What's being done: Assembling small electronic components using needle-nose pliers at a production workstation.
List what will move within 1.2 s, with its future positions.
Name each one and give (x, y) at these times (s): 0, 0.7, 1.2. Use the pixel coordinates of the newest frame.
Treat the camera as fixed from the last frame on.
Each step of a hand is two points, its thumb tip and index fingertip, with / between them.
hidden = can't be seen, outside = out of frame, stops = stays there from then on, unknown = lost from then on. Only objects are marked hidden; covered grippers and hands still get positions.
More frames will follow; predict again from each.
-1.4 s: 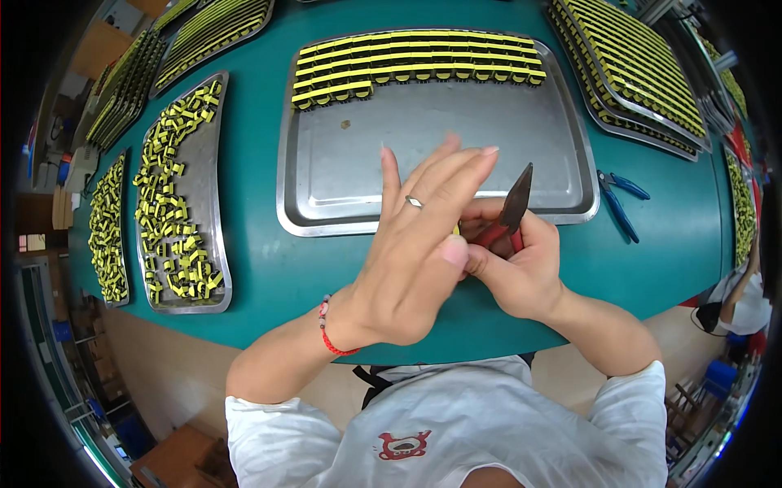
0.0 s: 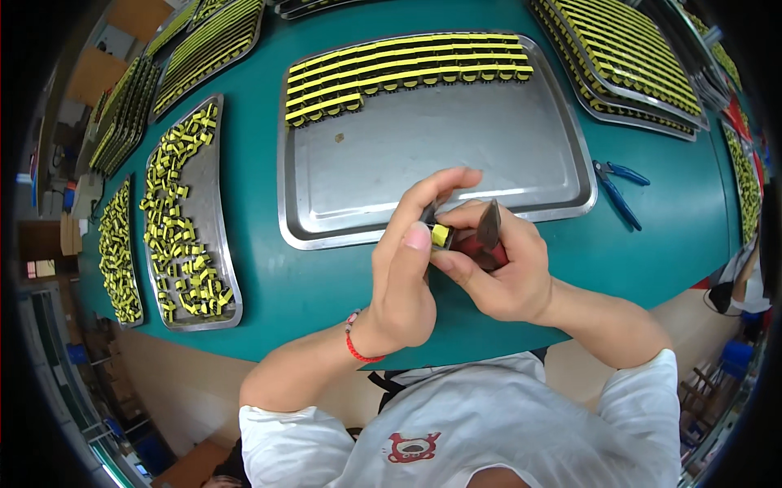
red-handled needle-nose pliers: (489, 238) (508, 303) (551, 182)
small yellow and black component: (441, 235) (465, 252) (494, 182)
dark block-shaped tool: (428, 216) (409, 237) (381, 192)
left hand: (422, 227)/(461, 177) (444, 215)/(469, 220) (416, 171)/(412, 167)
right hand: (439, 264)/(446, 227) (458, 270)/(473, 248) (487, 213)/(502, 166)

